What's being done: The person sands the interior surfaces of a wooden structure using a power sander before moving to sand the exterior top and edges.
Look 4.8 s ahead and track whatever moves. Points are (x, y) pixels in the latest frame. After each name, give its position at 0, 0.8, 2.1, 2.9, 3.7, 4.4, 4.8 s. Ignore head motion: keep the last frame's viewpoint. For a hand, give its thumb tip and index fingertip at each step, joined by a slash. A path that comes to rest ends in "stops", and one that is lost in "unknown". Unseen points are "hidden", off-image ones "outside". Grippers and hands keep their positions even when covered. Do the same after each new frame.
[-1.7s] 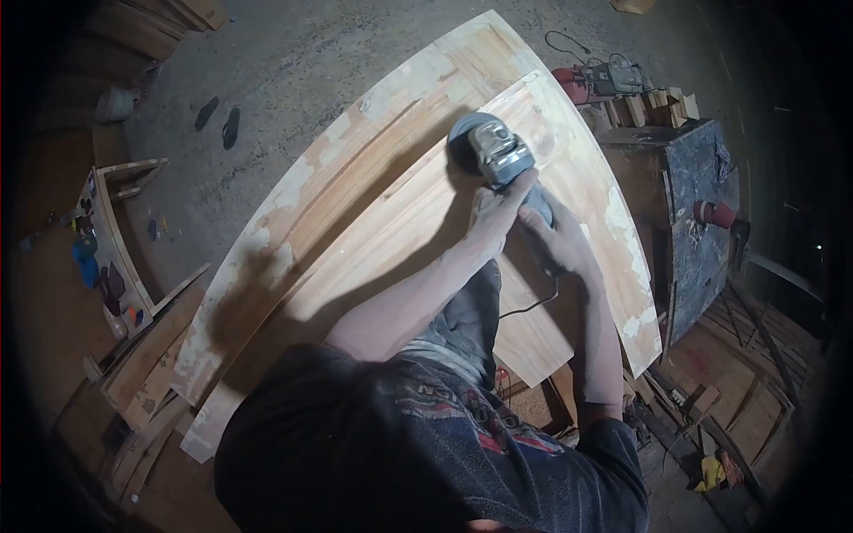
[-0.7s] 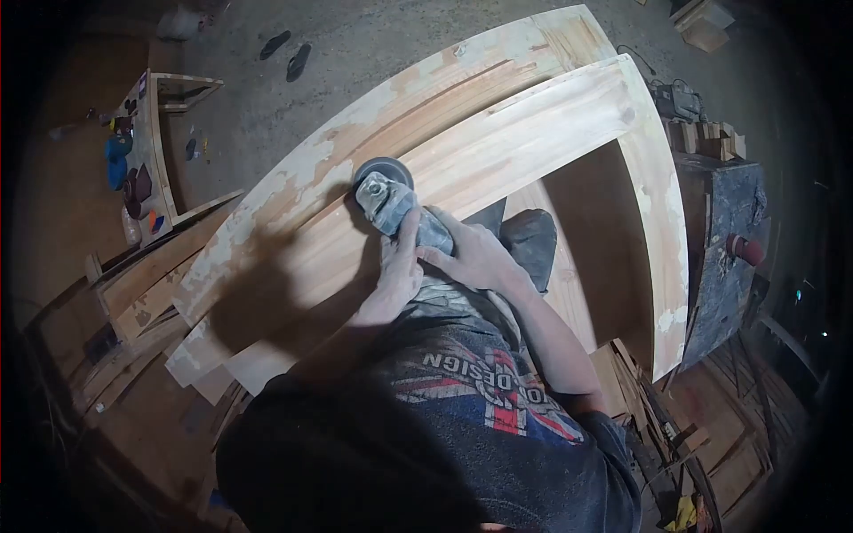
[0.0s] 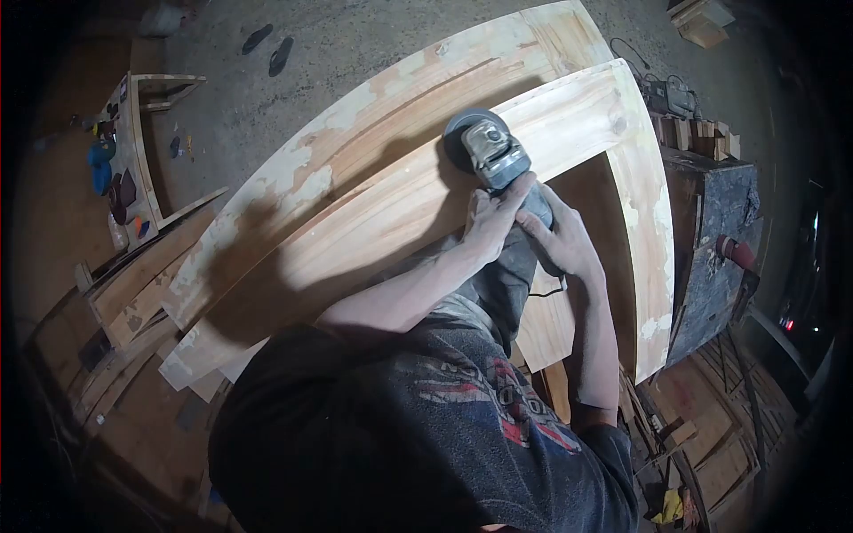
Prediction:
grey angle grinder with sanding disc: (504, 171) (391, 229) (495, 217) (544, 209) (405, 255) (554, 218) (572, 210)
left hand: (528, 176)/(506, 187) (406, 231)/(401, 225) (516, 222)/(511, 228) (564, 220)/(555, 225) (423, 256)/(423, 251) (578, 236)/(566, 241) (597, 230)/(582, 229)
right hand: (518, 216)/(529, 182) (418, 274)/(433, 225) (504, 266)/(515, 232) (547, 254)/(556, 230) (429, 301)/(447, 259) (554, 262)/(561, 242) (566, 249)/(569, 235)

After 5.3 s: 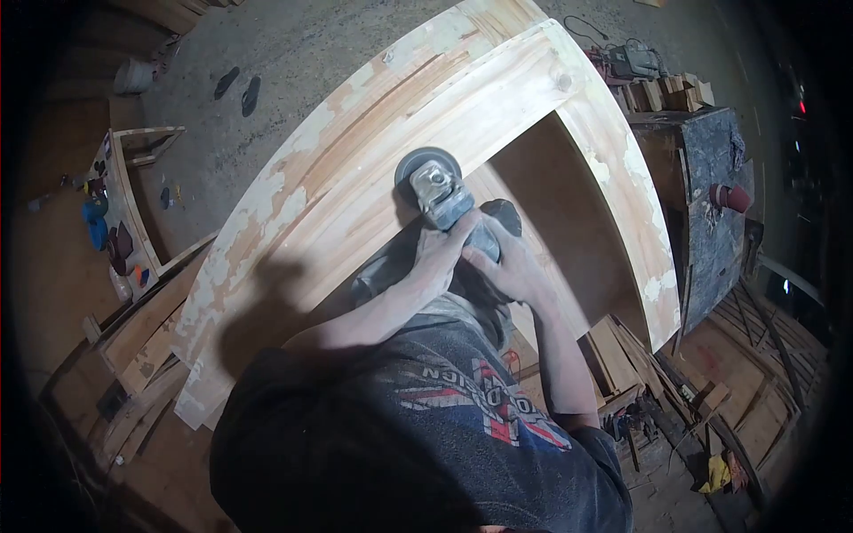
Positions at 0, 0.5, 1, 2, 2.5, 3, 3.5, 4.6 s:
grey angle grinder with sanding disc: (450, 209) (540, 118) (552, 120) (337, 228) (503, 101) (567, 54) (597, 74) (616, 118)
left hand: (477, 214)/(474, 221) (567, 120)/(552, 143) (578, 125)/(562, 139) (351, 222)/(356, 226) (531, 102)/(527, 122) (591, 55)/(585, 70) (618, 81)/(605, 94) (636, 129)/(619, 142)
right hand: (465, 253)/(478, 215) (551, 151)/(553, 142) (561, 152)/(556, 155) (359, 263)/(376, 222) (521, 137)/(523, 120) (581, 81)/(577, 84) (602, 95)/(596, 102) (620, 141)/(615, 144)

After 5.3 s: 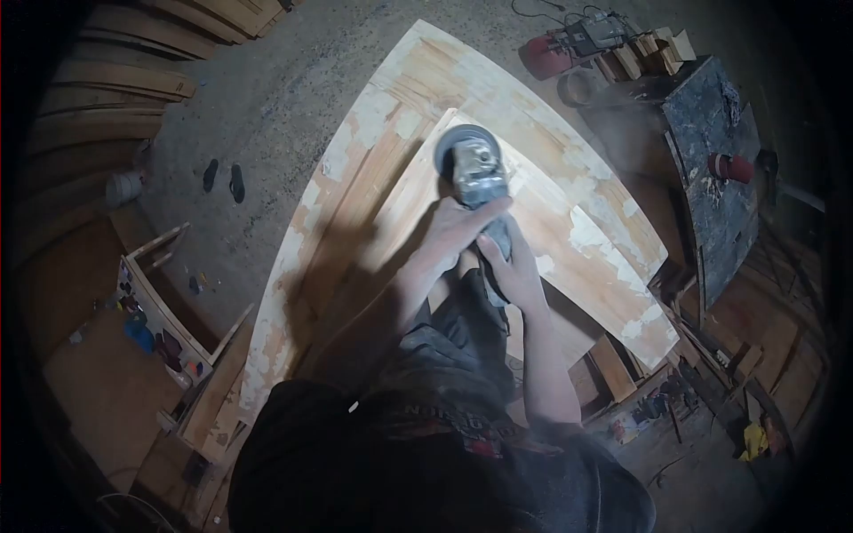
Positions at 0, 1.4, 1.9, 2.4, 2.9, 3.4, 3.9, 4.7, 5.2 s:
grey angle grinder with sanding disc: (481, 191) (530, 230) (489, 185) (570, 243) (501, 223) (547, 241) (584, 282) (556, 228) (594, 268)
left hand: (505, 203)/(498, 205) (548, 250)/(537, 248) (513, 199)/(507, 203) (585, 260)/(572, 257) (517, 234)/(512, 235) (566, 256)/(559, 255) (596, 301)/(587, 287) (574, 239)/(564, 235) (612, 286)/(599, 271)
right hand: (480, 237)/(494, 213) (525, 271)/(529, 255) (488, 234)/(503, 210) (563, 280)/(561, 270) (499, 270)/(511, 244) (542, 285)/(549, 265) (570, 314)/(564, 304) (555, 271)/(560, 253) (587, 305)/(585, 293)

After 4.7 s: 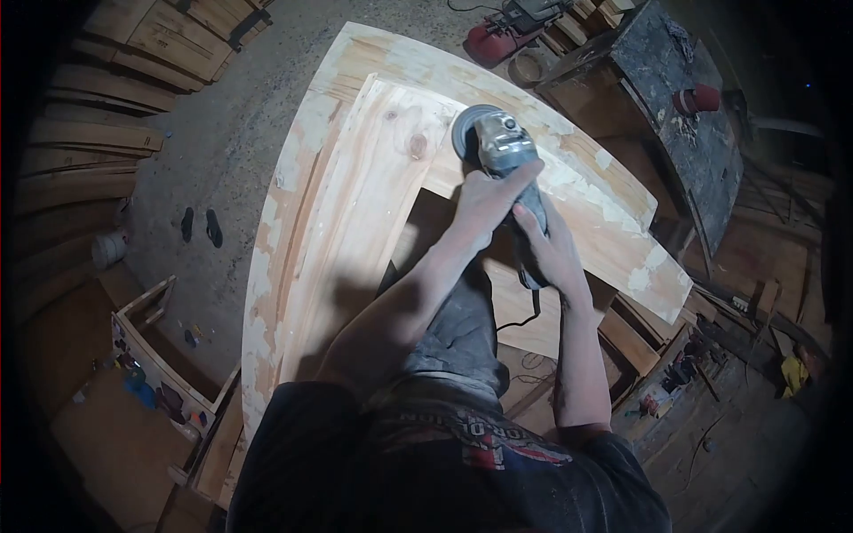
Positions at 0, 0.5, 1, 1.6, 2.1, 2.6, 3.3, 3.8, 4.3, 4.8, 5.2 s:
grey angle grinder with sanding disc: (509, 163) (570, 204) (576, 214) (464, 186) (579, 228) (476, 190) (530, 189) (435, 160) (529, 180) (383, 150) (423, 117)
left hand: (531, 166)/(523, 172) (596, 217)/(578, 210) (597, 234)/(579, 238) (485, 187)/(483, 198) (603, 242)/(588, 238) (497, 201)/(495, 203) (551, 201)/(537, 191) (452, 160)/(457, 170) (553, 196)/(535, 195) (398, 142)/(411, 151) (443, 109)/(453, 129)
right hand: (519, 206)/(524, 195) (573, 246)/(570, 238) (576, 257)/(564, 248) (473, 238)/(488, 203) (580, 270)/(569, 259) (484, 244)/(495, 212) (524, 238)/(525, 226) (449, 209)/(464, 179) (527, 225)/(524, 217) (400, 196)/(417, 160) (440, 164)/(451, 142)

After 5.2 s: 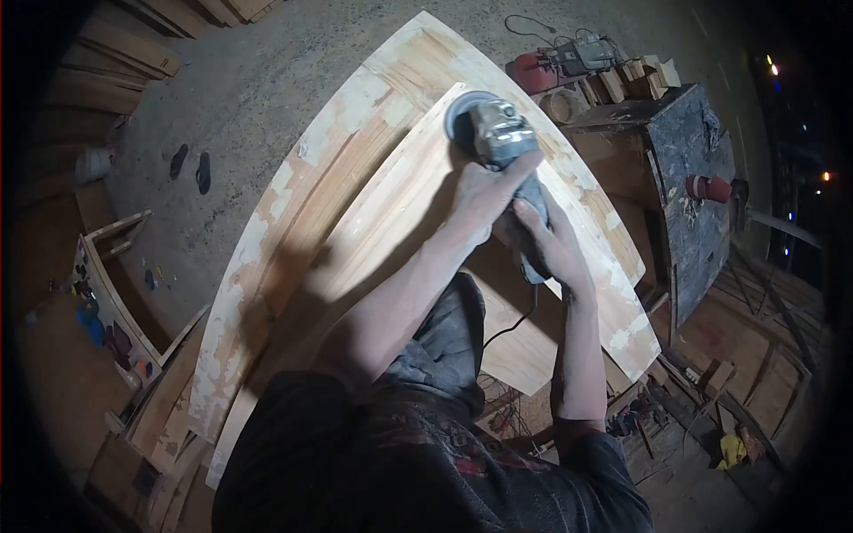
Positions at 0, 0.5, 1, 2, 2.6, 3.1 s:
grey angle grinder with sanding disc: (508, 152) (427, 191) (508, 153) (536, 188) (470, 216) (545, 256)
left hand: (536, 156)/(528, 172) (465, 187)/(466, 194) (532, 155)/(525, 172) (563, 200)/(551, 212) (495, 224)/(490, 232) (564, 274)/(549, 274)
right hand: (516, 206)/(519, 182) (461, 236)/(467, 193) (520, 202)/(522, 182) (530, 244)/(533, 224) (482, 270)/(497, 228) (531, 303)/(533, 283)

